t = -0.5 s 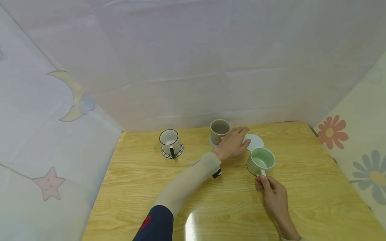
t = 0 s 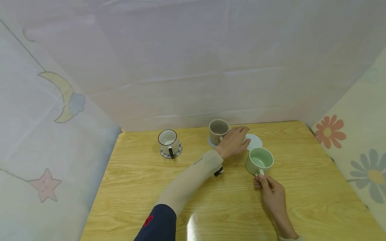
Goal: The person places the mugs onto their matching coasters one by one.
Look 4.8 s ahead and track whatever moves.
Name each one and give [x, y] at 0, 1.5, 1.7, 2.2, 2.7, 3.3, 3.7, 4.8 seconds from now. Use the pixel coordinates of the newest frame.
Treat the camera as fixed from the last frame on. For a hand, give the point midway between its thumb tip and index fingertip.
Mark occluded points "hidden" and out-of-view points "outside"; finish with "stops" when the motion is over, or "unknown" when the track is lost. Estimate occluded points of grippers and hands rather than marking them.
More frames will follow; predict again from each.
left hand: [255, 134] [254, 140] [253, 142] stops

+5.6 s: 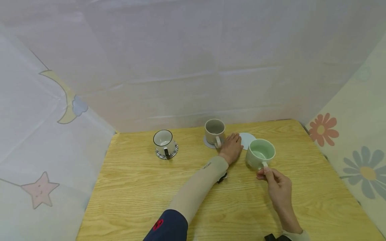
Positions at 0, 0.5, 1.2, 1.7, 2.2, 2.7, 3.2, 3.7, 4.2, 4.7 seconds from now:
light green mug: [261, 154] [263, 150] [263, 146] [265, 142] [266, 139] [264, 137] [264, 136] [262, 135] [260, 134] [260, 132]
right hand: [267, 170] [270, 167] [270, 162] [273, 158] [274, 155] [273, 153] [272, 151] [270, 150] [268, 147] [268, 146]

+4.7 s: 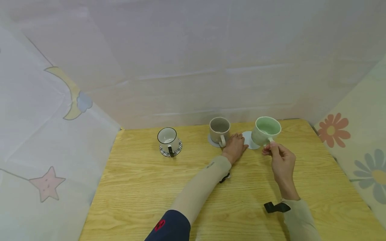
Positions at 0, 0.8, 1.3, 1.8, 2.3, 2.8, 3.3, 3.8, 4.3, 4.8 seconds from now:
light green mug: [266, 132] [263, 131] [262, 131] [261, 131] stops
right hand: [274, 146] [271, 144] [270, 143] [269, 143] [269, 142] [268, 142] stops

